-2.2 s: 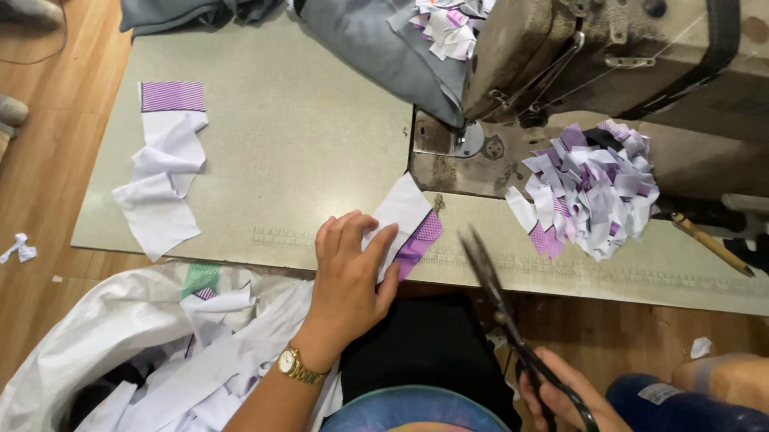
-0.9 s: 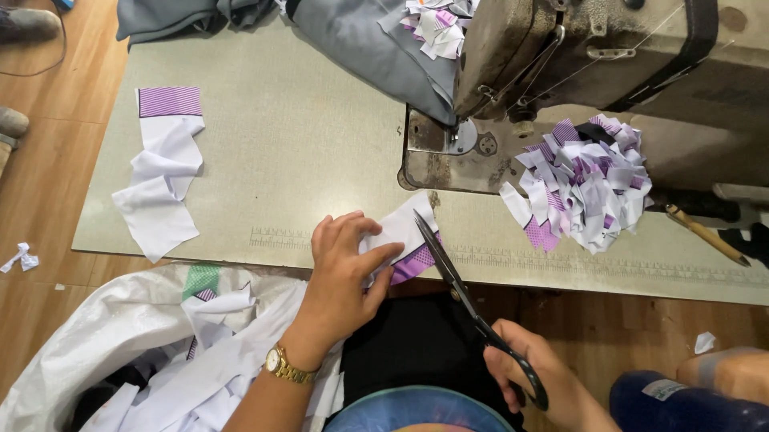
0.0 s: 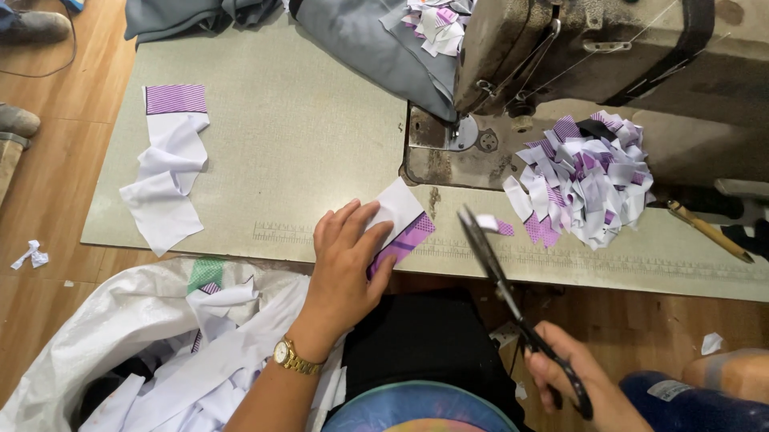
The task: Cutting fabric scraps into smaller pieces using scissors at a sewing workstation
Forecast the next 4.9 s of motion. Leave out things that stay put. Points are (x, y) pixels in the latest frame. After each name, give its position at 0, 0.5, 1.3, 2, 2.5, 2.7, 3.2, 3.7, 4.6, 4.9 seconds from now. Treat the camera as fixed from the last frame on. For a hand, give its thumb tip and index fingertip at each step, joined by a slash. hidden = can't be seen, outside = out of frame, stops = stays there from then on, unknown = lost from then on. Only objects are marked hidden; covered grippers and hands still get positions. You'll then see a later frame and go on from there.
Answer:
black tailor's scissors: (511, 300) (467, 305) (448, 277) (498, 273) (531, 288) (505, 299) (461, 289) (448, 269) (528, 257) (491, 290)
small white scrap with purple tip: (493, 224) (474, 229) (474, 229) (493, 226) hidden hidden hidden hidden hidden hidden
left hand: (391, 256)/(389, 228) (392, 258)/(387, 230) (394, 259)/(386, 234) (393, 256)/(385, 232) (383, 253)/(386, 227) (383, 252)/(389, 225) (382, 255)/(389, 227) (384, 255)/(389, 237) (384, 246)/(384, 210) (385, 245)/(382, 211)
right hand: (526, 355)/(530, 367) (490, 361)/(500, 369) (464, 326)/(482, 335) (507, 317)/(519, 326) (552, 329)/(535, 342) (529, 346)/(521, 363) (480, 346)/(495, 352) (465, 319)/(481, 330) (526, 295)/(546, 313) (510, 346)/(518, 359)

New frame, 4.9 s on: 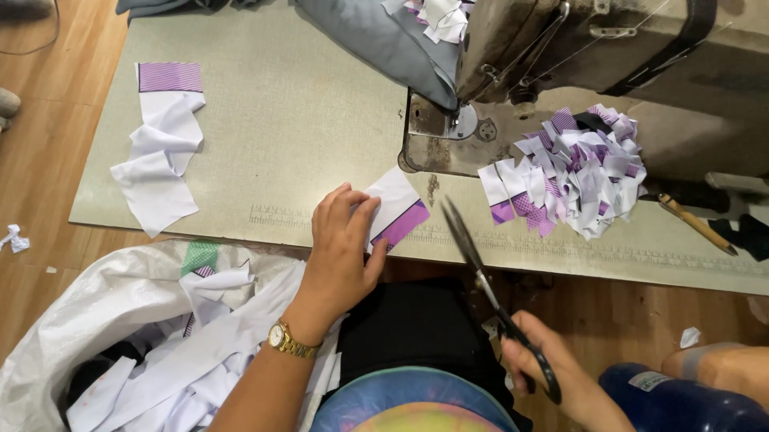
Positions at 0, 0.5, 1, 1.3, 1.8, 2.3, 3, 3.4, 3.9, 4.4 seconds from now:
black tailor's scissors: (485, 286) (447, 282) (437, 265) (439, 263) (513, 249) (471, 296) (440, 278) (430, 267) (482, 250) (454, 308)
left hand: (382, 238)/(379, 203) (382, 242)/(379, 204) (380, 243)/(377, 225) (381, 243)/(379, 225) (378, 234)/(382, 198) (388, 230)/(375, 201) (389, 241)/(376, 202) (388, 242)/(377, 202) (390, 241)/(376, 202) (384, 232)/(370, 195)
right hand: (503, 341)/(510, 354) (466, 337)/(477, 347) (452, 313)/(466, 326) (453, 305)/(469, 320) (516, 295)/(526, 308) (498, 346)/(493, 354) (455, 331)/(468, 338) (445, 320)/(463, 331) (490, 292)/(501, 307) (483, 357)/(484, 376)

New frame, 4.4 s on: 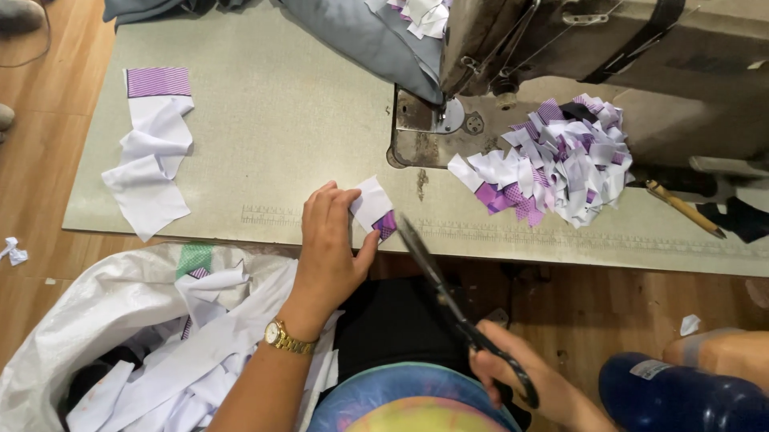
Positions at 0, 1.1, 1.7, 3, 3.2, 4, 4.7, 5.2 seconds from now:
black tailor's scissors: (449, 302) (410, 269) (437, 243) (537, 247) (546, 250) (513, 273) (569, 235) (501, 282)
long white fabric strip with purple striped end: (153, 149) (153, 149) (153, 149) (285, 168) (252, 189) (277, 193) (287, 209) (275, 210)
pile of small white and purple scraps: (559, 161) (559, 161) (559, 161) (566, 161) (564, 159) (556, 157) (587, 156) (558, 159)
left hand: (375, 230)/(359, 194) (374, 233)/(355, 193) (376, 224)/(354, 188) (343, 279)/(345, 281) (160, 253)/(160, 240) (304, 215)/(308, 195) (368, 252)/(370, 212) (344, 242)/(329, 202)
right hand: (479, 350)/(482, 369) (425, 322)/(446, 332) (453, 294)/(468, 307) (587, 287)/(545, 314) (613, 292)/(547, 321) (592, 290)/(542, 346) (589, 275)/(582, 295) (549, 321)/(522, 346)

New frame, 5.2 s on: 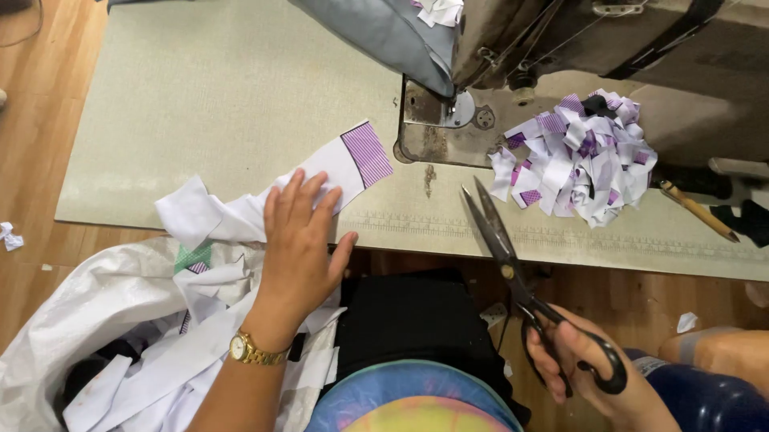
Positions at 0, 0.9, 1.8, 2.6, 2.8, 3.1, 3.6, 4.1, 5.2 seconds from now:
black tailor's scissors: (511, 278) (440, 251) (436, 244) (447, 238) (487, 246) (444, 289) (423, 262) (415, 247) (510, 233)
long white fabric strip with purple striped end: (282, 198) (303, 209) (300, 211) (297, 212) (296, 213) (293, 216) (291, 215) (291, 214) (299, 211)
small purple striped scrap: hidden hidden hidden (426, 172) (474, 170) (472, 177) (472, 177) (472, 177) hidden
left hand: (352, 233)/(338, 192) (376, 259)/(380, 217) (377, 261)/(381, 223) (376, 260)/(382, 224) (378, 257)/(380, 214) (376, 258)/(378, 208) (377, 259)/(377, 220) stops
right hand: (559, 319)/(530, 343) (458, 309)/(470, 325) (445, 293)/(462, 309) (457, 286)/(474, 305) (499, 299)/(504, 329) (476, 343)/(471, 355) (435, 317)/(448, 331) (425, 296)/(442, 315) (542, 274)/(518, 295)

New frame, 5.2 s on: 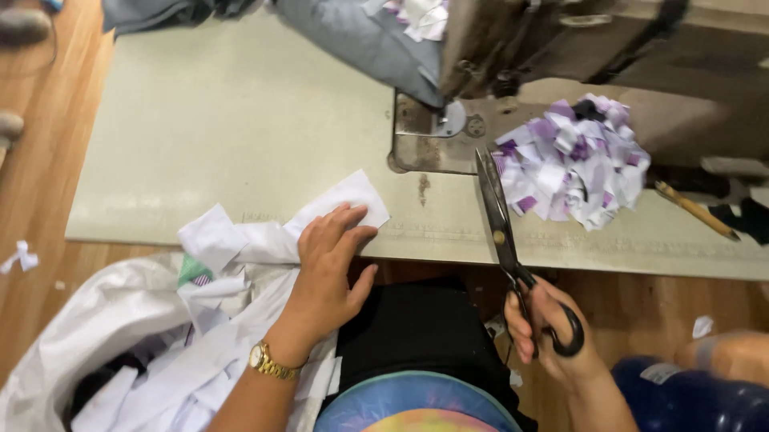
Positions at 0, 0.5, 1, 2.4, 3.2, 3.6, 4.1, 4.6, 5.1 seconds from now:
black tailor's scissors: (503, 245) (446, 218) (432, 207) (425, 210) (424, 205) (426, 207) (444, 260) (419, 278) (402, 277)
long white fabric strip with purple striped end: (292, 228) (277, 261) hidden hidden hidden hidden hidden hidden hidden
white fabric piece with black and purple edge: hidden hidden hidden (139, 174) (275, 169) (281, 142) (303, 178) (309, 174) (309, 177)
left hand: (372, 268)/(374, 234) (266, 282)/(271, 258) (169, 374)/(156, 355) (60, 158)/(41, 229) (312, 225)/(296, 194) (311, 192)/(297, 153) (292, 220)/(276, 185) (347, 243)/(308, 195) (347, 245)/(302, 191)
right hand: (536, 286)/(513, 307) (473, 269)/(478, 270) (465, 241)/(469, 251) (453, 245)/(469, 259) (449, 243)/(463, 254) (449, 247)/(464, 256) (473, 319)/(476, 317) (452, 331)/(449, 340) (432, 332)/(432, 337)

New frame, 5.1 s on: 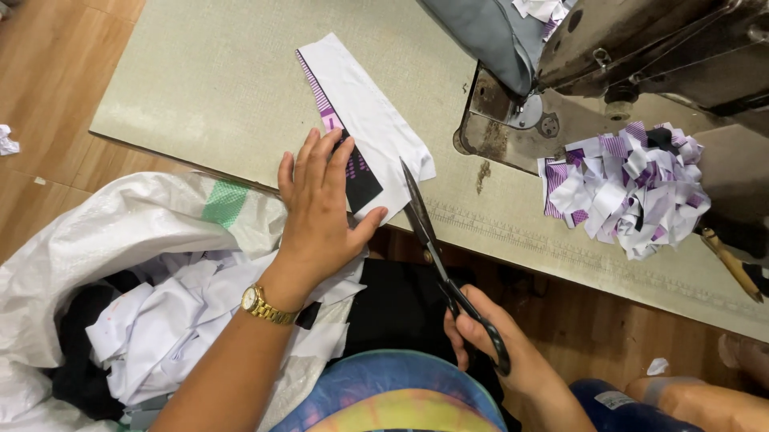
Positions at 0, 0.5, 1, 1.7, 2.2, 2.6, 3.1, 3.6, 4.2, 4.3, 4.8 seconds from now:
black tailor's scissors: (435, 257) (432, 245) (424, 221) (418, 198) (396, 162) (377, 127) (371, 107) (457, 181) (644, 238) (660, 238) (617, 258)
white fabric piece with black and purple edge: (363, 130) (365, 130) (368, 130) (364, 134) (359, 132) (354, 128) (350, 128) (354, 130) (375, 152) stops
narrow plain white fabric strip: hidden hidden hidden hidden hidden hidden hidden (392, 123) (419, 150) (325, 177) hidden
pile of small white and purple scraps: (627, 186) (627, 186) (627, 186) (627, 186) (627, 186) (627, 186) (627, 186) (627, 186) (670, 189) (655, 193) (661, 199)
left hand: (383, 211)/(352, 143) (385, 211)/(353, 143) (385, 219)/(376, 172) (418, 244)/(413, 206) (406, 243)/(414, 212) (402, 239)/(412, 209) (409, 242)/(416, 206) (434, 227)/(420, 197) (367, 136)/(365, 140) (270, 175)/(256, 179) (267, 266)/(265, 239)
right hand: (460, 319)/(451, 324) (446, 299)/(459, 316) (435, 268)/(450, 295) (426, 240)/(445, 263) (404, 200)/(423, 227) (382, 160)/(405, 190) (369, 139)/(393, 167) (481, 224)/(487, 259) (665, 278)/(628, 297) (691, 290)/(641, 302) (687, 314)/(602, 329)

